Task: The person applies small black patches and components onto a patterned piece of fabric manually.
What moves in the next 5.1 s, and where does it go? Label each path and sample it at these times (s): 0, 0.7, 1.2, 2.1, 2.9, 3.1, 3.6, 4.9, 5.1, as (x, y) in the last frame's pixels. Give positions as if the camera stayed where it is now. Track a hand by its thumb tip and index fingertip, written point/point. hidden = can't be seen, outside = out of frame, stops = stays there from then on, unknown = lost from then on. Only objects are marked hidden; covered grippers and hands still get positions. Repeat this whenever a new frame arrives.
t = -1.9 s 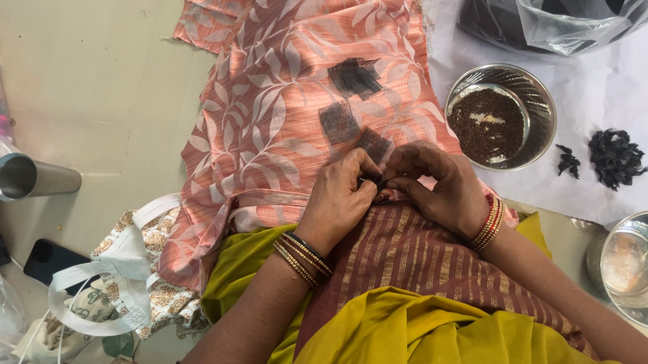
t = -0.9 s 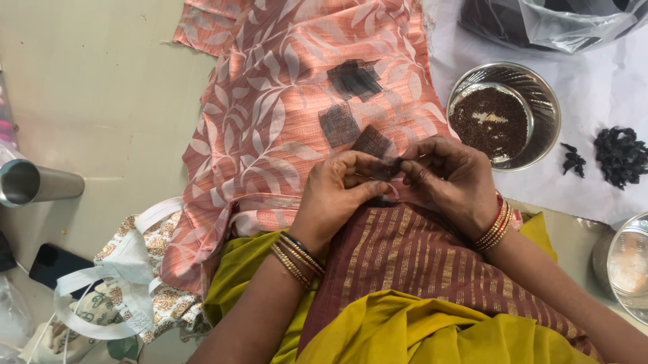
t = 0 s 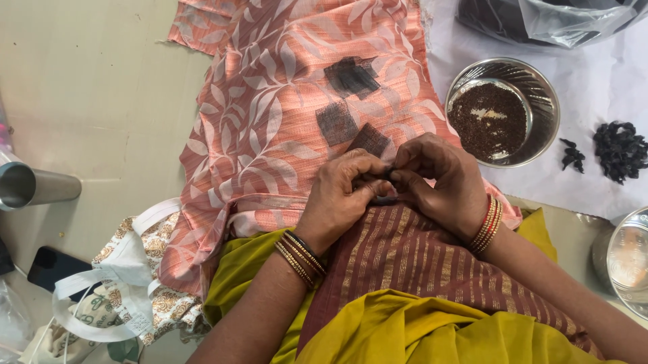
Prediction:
small folded black mesh piece: (388, 173) (390, 190) (367, 160) (371, 169) (375, 191) (377, 192) (378, 196) (378, 216) (377, 216)
left hand: (382, 182)/(385, 174) (388, 198)/(389, 193) (364, 164)/(359, 157) (368, 172)/(366, 167) (374, 197)/(369, 195) (374, 198)/(369, 195) (374, 202)/(372, 198) (369, 221)/(373, 215) (369, 220)/(373, 214)
right hand: (396, 178)/(399, 165) (401, 196)/(396, 182) (455, 147)/(449, 138) (407, 175)/(410, 153) (382, 180)/(407, 157) (390, 176)/(409, 157) (393, 172)/(411, 156) (395, 173)/(418, 155) (435, 158)/(448, 148)

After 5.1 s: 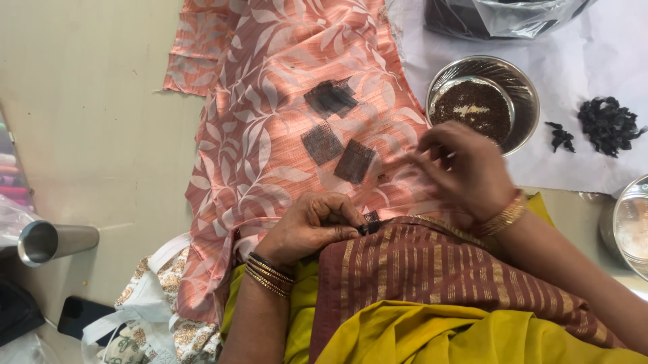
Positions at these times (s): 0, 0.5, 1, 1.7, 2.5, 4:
right hand: (409, 163)/(420, 151) (421, 184)/(409, 163) (412, 188)/(387, 170) (400, 184)/(383, 174) (393, 166)/(390, 158) (449, 133)/(444, 124)

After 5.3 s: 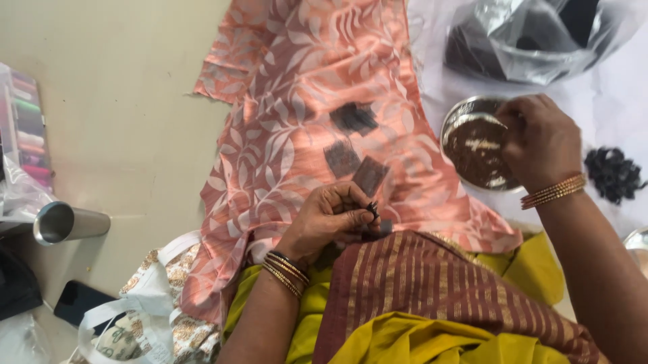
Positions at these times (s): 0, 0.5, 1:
left hand: (367, 214)/(366, 207) (373, 209)/(370, 207) (392, 214)/(390, 209)
right hand: (498, 128)/(498, 120) (391, 223)/(368, 210) (402, 210)/(407, 207)

